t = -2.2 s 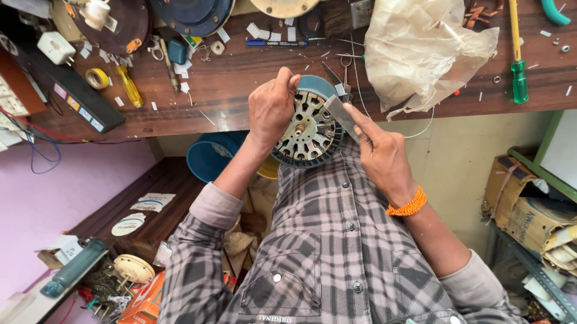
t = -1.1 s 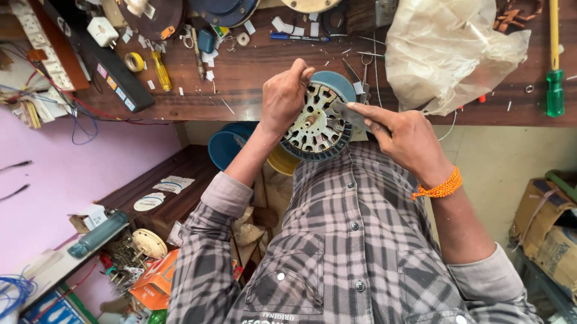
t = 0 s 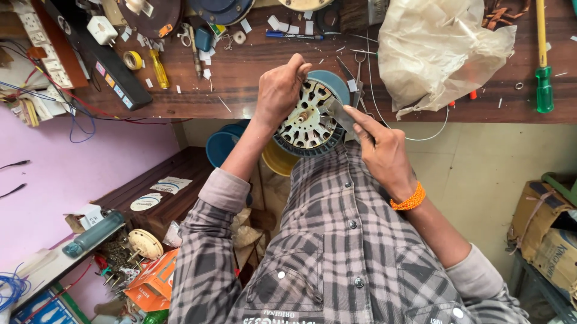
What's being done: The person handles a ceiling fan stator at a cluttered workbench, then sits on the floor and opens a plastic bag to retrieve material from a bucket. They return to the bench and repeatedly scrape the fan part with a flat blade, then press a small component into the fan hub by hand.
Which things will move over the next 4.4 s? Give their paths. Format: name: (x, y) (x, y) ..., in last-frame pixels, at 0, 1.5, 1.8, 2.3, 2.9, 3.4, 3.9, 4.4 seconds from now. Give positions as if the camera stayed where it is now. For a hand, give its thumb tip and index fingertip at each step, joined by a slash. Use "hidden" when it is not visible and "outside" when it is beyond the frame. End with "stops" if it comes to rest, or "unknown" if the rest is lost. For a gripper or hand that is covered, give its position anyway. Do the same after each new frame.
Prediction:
slotted metal fan stator with shaft: (307, 116) (313, 106) (310, 106) (305, 96) (311, 101) (315, 103) (323, 97) (315, 101)
flat metal blade: (342, 116) (355, 98) (352, 106) (347, 85) (357, 101) (360, 106) (357, 114) (359, 105)
thin slotted metal lamination disc: (307, 116) (313, 106) (310, 106) (305, 96) (311, 101) (315, 103) (323, 97) (315, 101)
left hand: (311, 66)/(299, 69) (292, 64)/(289, 70) (297, 58)/(288, 64) (300, 52)/(283, 56) (287, 59)/(285, 66) (297, 57)/(293, 62) (335, 60)/(311, 56) (297, 55)/(290, 64)
right hand: (358, 126)/(349, 104) (358, 106)/(366, 115) (348, 111)/(356, 114) (349, 99)/(357, 106) (353, 104)/(367, 115) (350, 111)/(366, 113) (358, 111)/(351, 124) (353, 105)/(359, 118)

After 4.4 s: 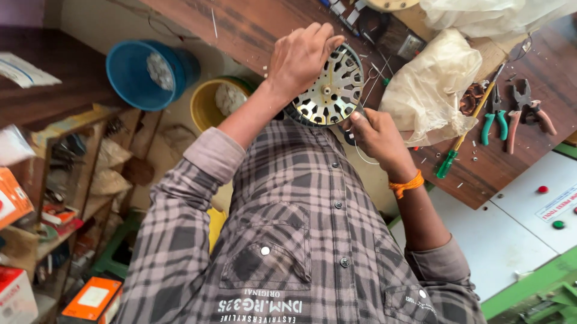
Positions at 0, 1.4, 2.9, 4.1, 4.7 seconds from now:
slotted metal fan stator with shaft: (326, 89) (313, 85) (316, 84) (320, 79) (325, 88)
flat metal blade: (356, 114) (349, 102) (349, 104) (366, 70) (373, 74)
thin slotted metal lamination disc: (326, 89) (313, 85) (316, 84) (320, 77) (327, 78)
left hand: (343, 38)/(324, 40) (337, 36)/(317, 33) (341, 48)/(336, 40) (330, 114)/(310, 43) (303, 71)/(301, 66)
right hand: (353, 112)/(347, 125) (348, 110)/(355, 116) (342, 109)/(354, 107) (363, 94)/(366, 84) (351, 85)/(357, 68)

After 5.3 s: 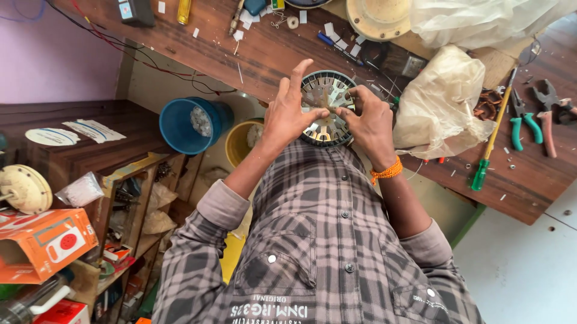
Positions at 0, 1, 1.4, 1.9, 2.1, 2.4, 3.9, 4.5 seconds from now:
slotted metal fan stator with shaft: (325, 110) (314, 113) (308, 104) stops
thin slotted metal lamination disc: (326, 103) (455, 233) (433, 228) (406, 211) (412, 219) (375, 224) (350, 309) hidden
left hand: (328, 115)/(309, 59) (303, 112)/(304, 103) (302, 122)/(307, 101) (295, 159)/(300, 151) (296, 178)/(302, 172) (328, 223)/(333, 203) (365, 232)/(366, 224) (271, 246)/(267, 234)
right hand: (338, 108)/(349, 92) (457, 239)/(452, 232) (432, 233)/(429, 227) (411, 212)/(409, 210) (401, 223)/(391, 210) (366, 218)/(350, 212) (358, 306)/(367, 312) (439, 304)/(442, 306)

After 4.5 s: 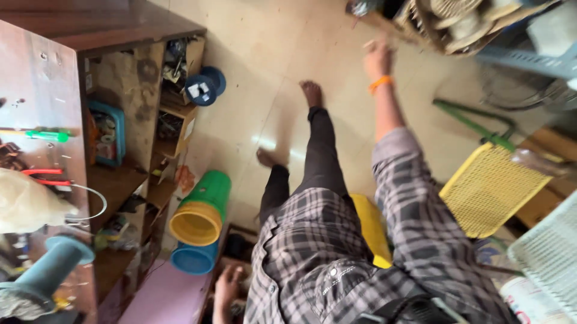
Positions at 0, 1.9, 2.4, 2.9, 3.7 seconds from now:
left hand: (240, 260)/(237, 256) (304, 170)/(308, 166) (282, 144)/(289, 137) (296, 168)/(304, 153) outside

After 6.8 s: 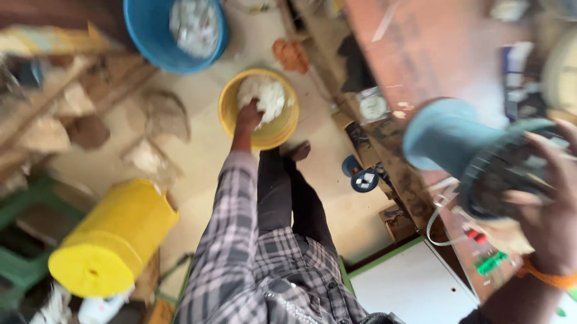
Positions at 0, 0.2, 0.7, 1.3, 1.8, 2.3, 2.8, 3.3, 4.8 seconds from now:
slotted metal fan stator with shaft: (523, 173) (539, 176) outside outside outside outside outside outside (561, 187)
bunch of white insulation paper pieces: (262, 101) (267, 121) (382, 106) (471, 68) (458, 67) stops
small white insulation paper piece: hidden hidden hidden hidden hidden (473, 198) (494, 273) (521, 233) hidden
left hand: (273, 105)/(263, 86) (282, 115)/(279, 89) (418, 85)/(417, 75) (512, 11)/outside outside (486, 192)/(497, 142) (512, 306)/(539, 297) (511, 233)/(513, 221) (475, 202)/(555, 161)
right hand: (476, 196)/(525, 142) (456, 202)/(512, 128) (510, 196)/outside (473, 181)/(561, 148) (551, 200)/(552, 190) (467, 213)/(487, 210) (469, 255)/(487, 258) (519, 234)/(530, 238) (516, 181)/(527, 179)

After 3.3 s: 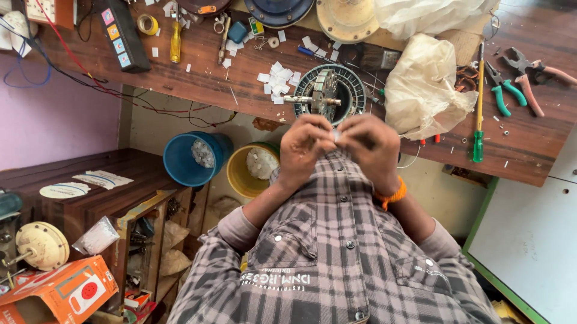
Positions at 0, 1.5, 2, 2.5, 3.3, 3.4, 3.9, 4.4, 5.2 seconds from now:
slotted metal fan stator with shaft: (321, 95) (330, 101) (359, 124) (339, 111) (338, 102) (340, 100) (349, 127) (350, 126) (338, 99)
left hand: (327, 141)/(326, 134) (329, 135)/(330, 88) (348, 157)/(357, 123) (333, 140)/(331, 105) (345, 114)/(333, 88) (348, 110)/(340, 89) (345, 146)/(355, 135) (352, 151)/(353, 139) (337, 109)/(334, 89)
right hand: (336, 137)/(342, 134) (341, 106)/(343, 101) (383, 142)/(387, 141) (351, 119)/(356, 115) (354, 113)/(352, 106) (367, 115)/(364, 109) (382, 135)/(379, 117) (384, 128)/(378, 112) (365, 114)/(359, 104)

